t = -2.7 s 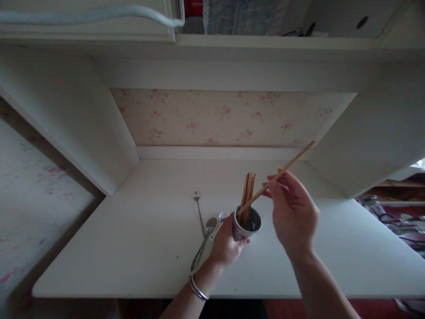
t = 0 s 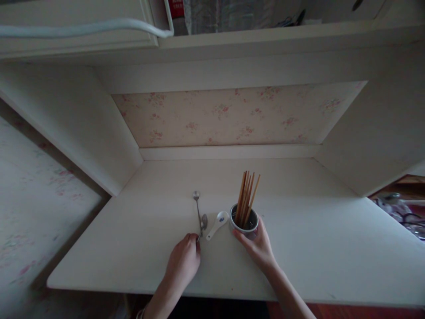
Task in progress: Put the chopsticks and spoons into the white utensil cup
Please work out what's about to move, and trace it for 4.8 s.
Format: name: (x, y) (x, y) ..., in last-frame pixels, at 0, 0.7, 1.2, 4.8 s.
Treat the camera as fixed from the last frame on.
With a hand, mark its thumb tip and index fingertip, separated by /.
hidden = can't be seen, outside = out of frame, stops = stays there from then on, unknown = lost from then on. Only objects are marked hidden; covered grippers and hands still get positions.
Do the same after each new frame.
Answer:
large metal spoon: (202, 230) (205, 205) (223, 193) hidden
white ceramic soup spoon: (218, 223) (218, 223) (218, 223) (210, 215)
left hand: (195, 243)/(200, 244) (207, 215)/(212, 210) (227, 195)/(227, 190) (243, 225)/(241, 218)

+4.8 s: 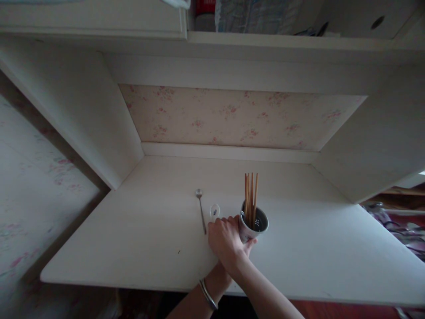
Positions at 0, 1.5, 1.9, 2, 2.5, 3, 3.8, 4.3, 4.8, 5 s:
white perforated utensil cup: (252, 225) (253, 224) (258, 219) (247, 224) (248, 222) (248, 223) (246, 223) (236, 215) stops
bunch of wooden chopsticks: (250, 197) (251, 197) (250, 191) (249, 191) (250, 189) (248, 192) (253, 195) (243, 189) stops
large metal spoon: hidden hidden hidden hidden (241, 211) (239, 210) (239, 203) (230, 197) stops
white ceramic soup spoon: (214, 214) (203, 217) (240, 220) (259, 213) (252, 211) (248, 221) (241, 217) (233, 210) stops
long thin metal spoon: (201, 210) (201, 210) (201, 210) (201, 210) (201, 210) (201, 210) (201, 210) (204, 212) (202, 205) (216, 190)
left hand: (249, 224)/(247, 217) (254, 240)/(247, 223) (252, 236)/(250, 224) (254, 241)/(248, 222) (253, 243)/(244, 219) (252, 241)/(244, 218) (215, 224)/(217, 223) (201, 204)/(198, 206) (199, 199)/(198, 204) (210, 187)/(206, 189)
right hand: (236, 213)/(233, 219) (206, 224)/(206, 233) (239, 223)/(236, 230) (255, 218)/(251, 221) (254, 212)/(252, 214) (255, 217)/(258, 209) (238, 229)/(247, 210) (230, 221)/(240, 204) stops

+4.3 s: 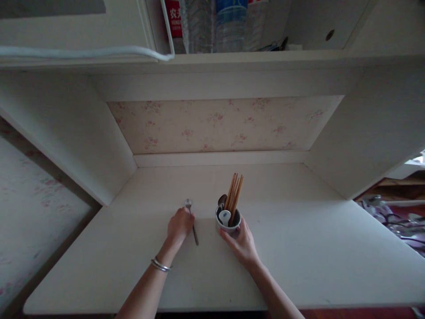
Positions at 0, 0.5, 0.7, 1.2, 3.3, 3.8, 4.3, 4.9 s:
white perforated utensil cup: (228, 222) (228, 222) (227, 222) (231, 224) (259, 194) (280, 195) stops
bunch of wooden chopsticks: (234, 195) (233, 194) (233, 194) (235, 192) (266, 171) (294, 173) stops
large metal spoon: (221, 204) (220, 204) (221, 203) hidden (253, 180) (279, 182) stops
white ceramic soup spoon: (224, 217) (224, 217) (224, 217) (226, 217) (257, 190) (283, 190) stops
long thin metal spoon: (193, 222) (188, 216) (193, 201) (227, 200) (271, 177) (298, 181) stops
left hand: (193, 214)/(191, 216) (191, 209)/(190, 214) (196, 196)/(193, 198) (231, 197)/(231, 202) (195, 247)/(192, 262) stops
right hand: (222, 229)/(232, 210) (222, 230)/(231, 211) (222, 230)/(232, 210) (222, 230)/(230, 211) (254, 201)/(261, 190) (275, 199)/(284, 193) (273, 203)/(280, 197) (279, 224)/(293, 224)

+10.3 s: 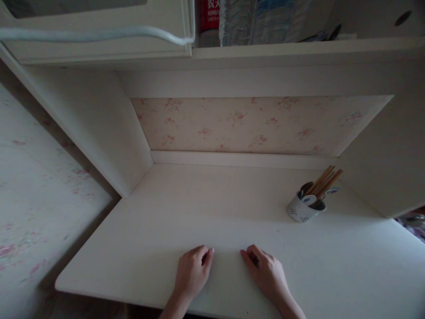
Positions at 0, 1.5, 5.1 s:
white perforated utensil cup: (304, 206) (265, 236) (233, 279)
bunch of wooden chopsticks: (324, 182) (260, 197) (163, 182)
large metal spoon: (305, 189) (253, 213) (174, 199)
white ceramic soup spoon: (309, 200) (263, 224) (173, 186)
long thin metal spoon: (330, 191) (270, 211) hidden
left hand: (211, 249)/(207, 264) (218, 244)/(212, 225) (165, 185)/(160, 181)
right hand: (245, 251)/(248, 261) (261, 247)/(262, 226) (244, 278)/(221, 277)

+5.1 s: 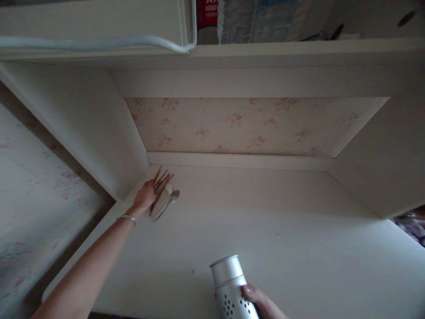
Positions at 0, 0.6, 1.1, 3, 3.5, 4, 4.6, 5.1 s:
white perforated utensil cup: (232, 291) (233, 289) (233, 289) (188, 176) stops

